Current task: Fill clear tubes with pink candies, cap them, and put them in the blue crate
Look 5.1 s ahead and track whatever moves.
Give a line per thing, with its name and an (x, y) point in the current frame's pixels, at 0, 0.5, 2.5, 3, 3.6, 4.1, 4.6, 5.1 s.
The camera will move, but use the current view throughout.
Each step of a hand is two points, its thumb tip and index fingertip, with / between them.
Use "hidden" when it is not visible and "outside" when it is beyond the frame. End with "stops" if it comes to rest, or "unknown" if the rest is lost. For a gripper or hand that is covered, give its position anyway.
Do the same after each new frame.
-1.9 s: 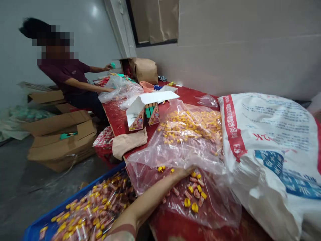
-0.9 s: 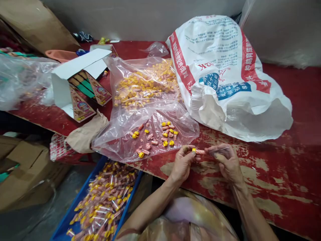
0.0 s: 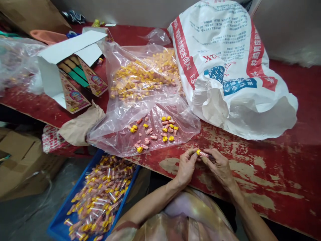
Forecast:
pink candy with yellow cap: (202, 153) hidden (209, 132) stops
clear plastic tube: (206, 156) hidden (214, 134) stops
pink candy with yellow cap: hidden hidden hidden hidden (198, 149) (212, 156) (212, 162) hidden
clear plastic tube: hidden hidden hidden hidden (254, 142) (221, 162) hidden hidden
left hand: (200, 153)/(200, 150) (206, 162)/(211, 163) unknown
right hand: (203, 156)/(203, 151) (212, 157)/(213, 159) unknown

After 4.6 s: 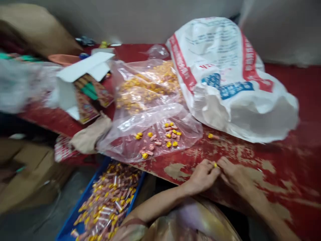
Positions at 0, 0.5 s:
left hand: (219, 168)/(222, 175) (163, 138)/(166, 138)
right hand: (220, 167)/(218, 168) (220, 156)/(216, 158)

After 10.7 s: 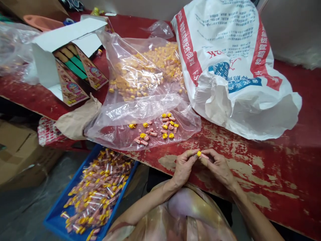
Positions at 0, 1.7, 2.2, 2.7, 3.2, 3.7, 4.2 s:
pink candy with yellow cap: (201, 155) (222, 143) stops
clear plastic tube: (206, 157) (226, 145) stops
pink candy with yellow cap: hidden hidden hidden (170, 122) (205, 143) (205, 147) (210, 153)
clear plastic tube: hidden hidden hidden hidden (223, 150) (226, 149) (216, 157)

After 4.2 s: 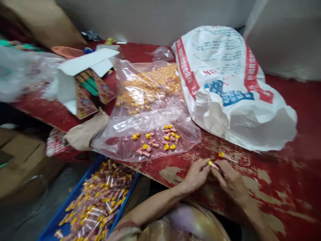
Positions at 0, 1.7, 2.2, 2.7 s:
pink candy with yellow cap: (213, 165) hidden hidden (225, 141)

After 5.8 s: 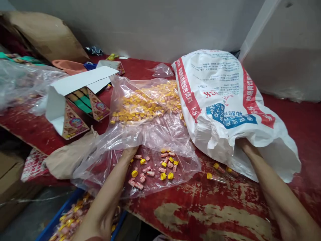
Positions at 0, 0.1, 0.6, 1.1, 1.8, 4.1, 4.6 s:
pink candy with yellow cap: hidden hidden (148, 162) (210, 200) (208, 200) (212, 177) (212, 177)
clear plastic tube: hidden hidden (257, 156) (223, 201) (213, 203) (218, 180) (218, 180)

